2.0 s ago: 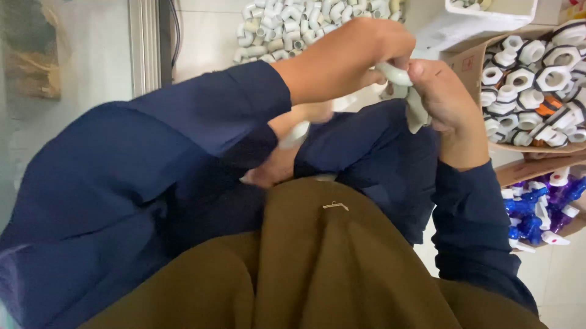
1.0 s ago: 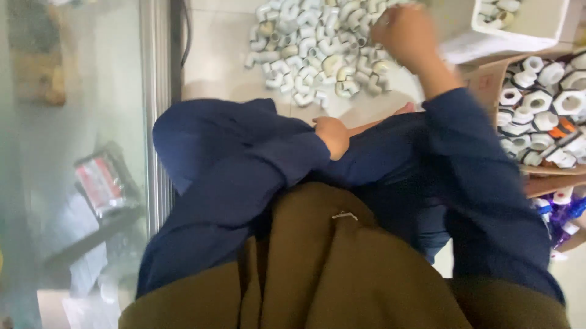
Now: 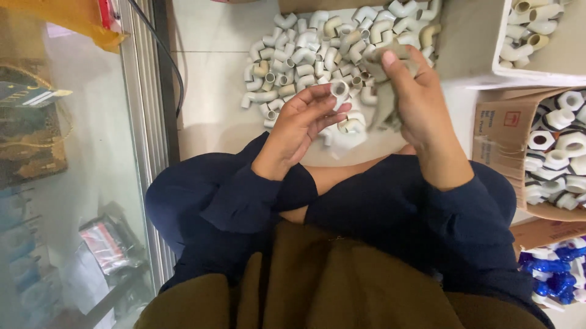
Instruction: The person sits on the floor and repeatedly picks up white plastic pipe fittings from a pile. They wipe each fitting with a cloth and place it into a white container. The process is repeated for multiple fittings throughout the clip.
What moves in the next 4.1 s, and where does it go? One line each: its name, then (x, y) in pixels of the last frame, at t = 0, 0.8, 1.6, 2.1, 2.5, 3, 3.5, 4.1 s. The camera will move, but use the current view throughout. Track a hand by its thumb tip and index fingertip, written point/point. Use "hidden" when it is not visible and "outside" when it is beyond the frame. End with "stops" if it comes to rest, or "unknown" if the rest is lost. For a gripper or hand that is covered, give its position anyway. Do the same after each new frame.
gray-beige cloth: (388, 84) (342, 103) (342, 100) (343, 108) (343, 111) (355, 116) (369, 111) (364, 106)
white plastic elbow fitting: (339, 91) (312, 76) (322, 90) (323, 90) (327, 97) (328, 86) (331, 100) (326, 83)
left hand: (333, 101)/(332, 91) (306, 84)/(308, 82) (330, 97)/(328, 94) (327, 95)/(324, 85) (316, 95)/(324, 85) (319, 90)/(324, 84) (336, 109)/(324, 96) (326, 94)/(324, 82)
right hand: (386, 55)/(380, 58) (350, 106)/(340, 94) (323, 109)/(334, 82) (327, 108)/(341, 93) (329, 111)/(333, 96) (326, 113)/(339, 107) (337, 109)/(355, 102) (353, 102)/(343, 89)

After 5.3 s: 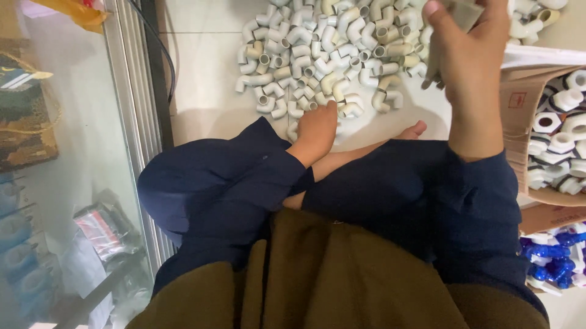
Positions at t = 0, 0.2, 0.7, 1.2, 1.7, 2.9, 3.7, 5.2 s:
gray-beige cloth: (451, 32) (431, 36) (410, 32) (340, 47) (339, 69) (362, 66) (364, 75) (461, 37)
white plastic elbow fitting: hidden hidden hidden (325, 74) (325, 73) (332, 57) (334, 66) hidden
left hand: (323, 124)/(330, 117) (332, 118)/(336, 120) (326, 144)/(330, 148) (333, 80)/(326, 74) (331, 80)/(328, 73) (322, 64)/(321, 59) (337, 84)/(334, 76) (285, 118)/(288, 100)
right hand: (435, 8)/outside (411, 13)/outside (391, 24)/(412, 20) (339, 65)/(325, 47) (342, 63)/(329, 44) (339, 73)/(343, 42) (335, 83)/(341, 54) (475, 2)/(468, 0)

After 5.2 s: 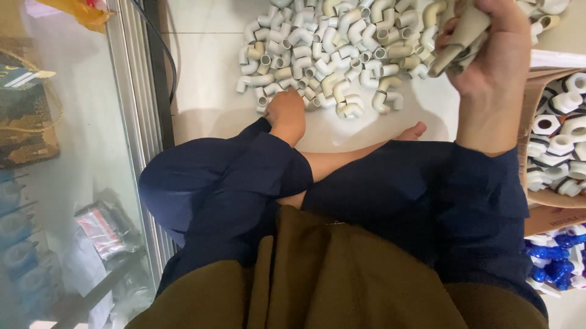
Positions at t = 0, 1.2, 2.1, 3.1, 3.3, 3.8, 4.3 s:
gray-beige cloth: (462, 38) (347, 42) (357, 78) (367, 112) (362, 85) (375, 77) (371, 84)
white plastic elbow fitting: hidden (328, 65) (325, 50) (337, 82) (344, 52) (345, 63) (344, 57)
left hand: (287, 118)/(289, 100) (334, 72)/(313, 49) (321, 55)/(324, 45) (331, 67)/(349, 54) (333, 63)/(335, 48) (330, 63)/(336, 68) (337, 69)/(330, 42)
right hand: (477, 4)/(470, 2) (345, 63)/(332, 40) (340, 66)/(349, 48) (348, 91)/(331, 84) (343, 66)/(357, 64) (354, 63)/(368, 57) (347, 68)/(365, 71)

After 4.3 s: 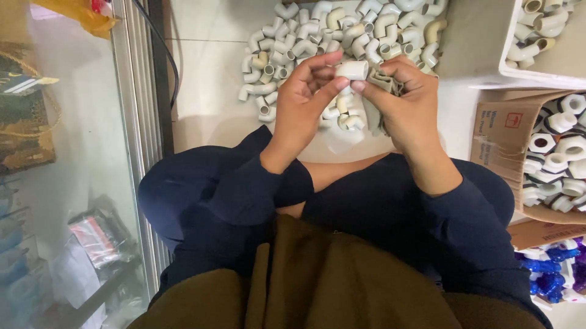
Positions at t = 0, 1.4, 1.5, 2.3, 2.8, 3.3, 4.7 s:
gray-beige cloth: (377, 99) (372, 80) (368, 74) (496, 57) (440, 59) (323, 85) (356, 84)
white plastic elbow fitting: (352, 71) (340, 75) (333, 73) hidden hidden hidden hidden
cream plastic elbow fitting: hidden hidden hidden hidden (338, 96) hidden (336, 60)
left hand: (344, 83)/(339, 56) (349, 87)/(338, 69) (343, 82)/(332, 66) (288, 134)/(293, 128) (347, 106)/(329, 104) (304, 62)/(305, 91) (338, 82)/(334, 61)
right hand: (354, 82)/(371, 86) (368, 77)/(362, 48) (359, 82)/(357, 52) (558, 8)/(508, 30) (451, 30)/(442, 17) (329, 95)/(304, 85) (356, 80)/(352, 50)

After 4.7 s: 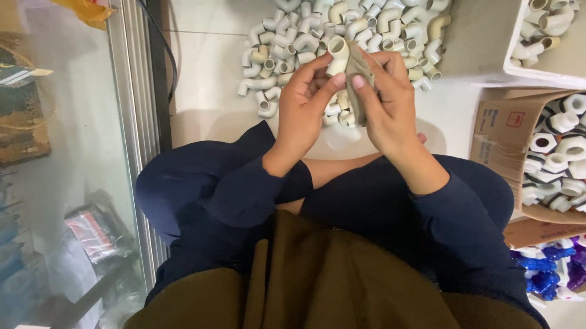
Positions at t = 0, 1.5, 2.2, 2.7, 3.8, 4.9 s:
gray-beige cloth: (358, 80) (360, 84) (376, 69) (396, 88) (414, 58) (366, 83)
cream plastic elbow fitting: (338, 56) (332, 64) (345, 68) (355, 75) hidden hidden
white plastic elbow fitting: hidden hidden hidden hidden (340, 82) (345, 64)
left hand: (340, 78)/(335, 57) (326, 66)/(319, 49) (348, 81)/(346, 56) (359, 87)/(347, 70) (349, 91)/(335, 88) (346, 76)/(339, 58)
right hand: (358, 77)/(354, 45) (359, 74)/(348, 64) (377, 82)/(366, 64) (363, 79)/(366, 68) (420, 33)/(416, 31) (364, 77)/(348, 62)

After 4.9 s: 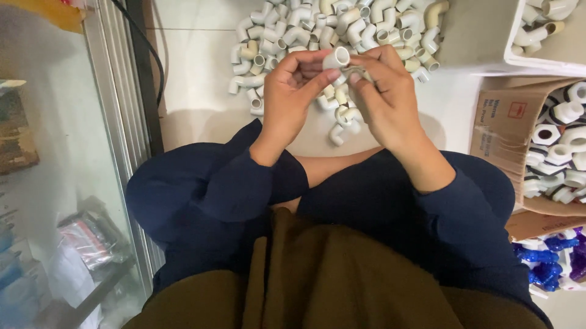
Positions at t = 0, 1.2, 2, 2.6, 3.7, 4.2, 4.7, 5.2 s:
gray-beige cloth: (358, 80) (343, 81) (391, 91) (353, 79) (411, 60) (403, 73) (483, 65) (439, 54)
white plastic elbow fitting: (336, 60) (323, 47) (359, 70) (329, 49) (349, 82) (357, 86) hidden hidden
white plastic elbow fitting: (336, 135) (336, 135) (336, 135) (336, 135) (336, 135) (336, 135) (342, 117) (348, 101)
left hand: (337, 74)/(329, 54) (329, 67)/(326, 59) (348, 88)/(350, 71) (325, 66)/(328, 72) (348, 92)/(348, 73) (360, 99)/(352, 95) (353, 132)/(357, 130) (321, 132)/(331, 135)
right hand: (356, 74)/(339, 58) (339, 85)/(341, 47) (376, 63)/(363, 61) (342, 78)/(340, 68) (385, 63)/(395, 48) (371, 82)/(374, 62) outside/(535, 8) (440, 26)/(454, 17)

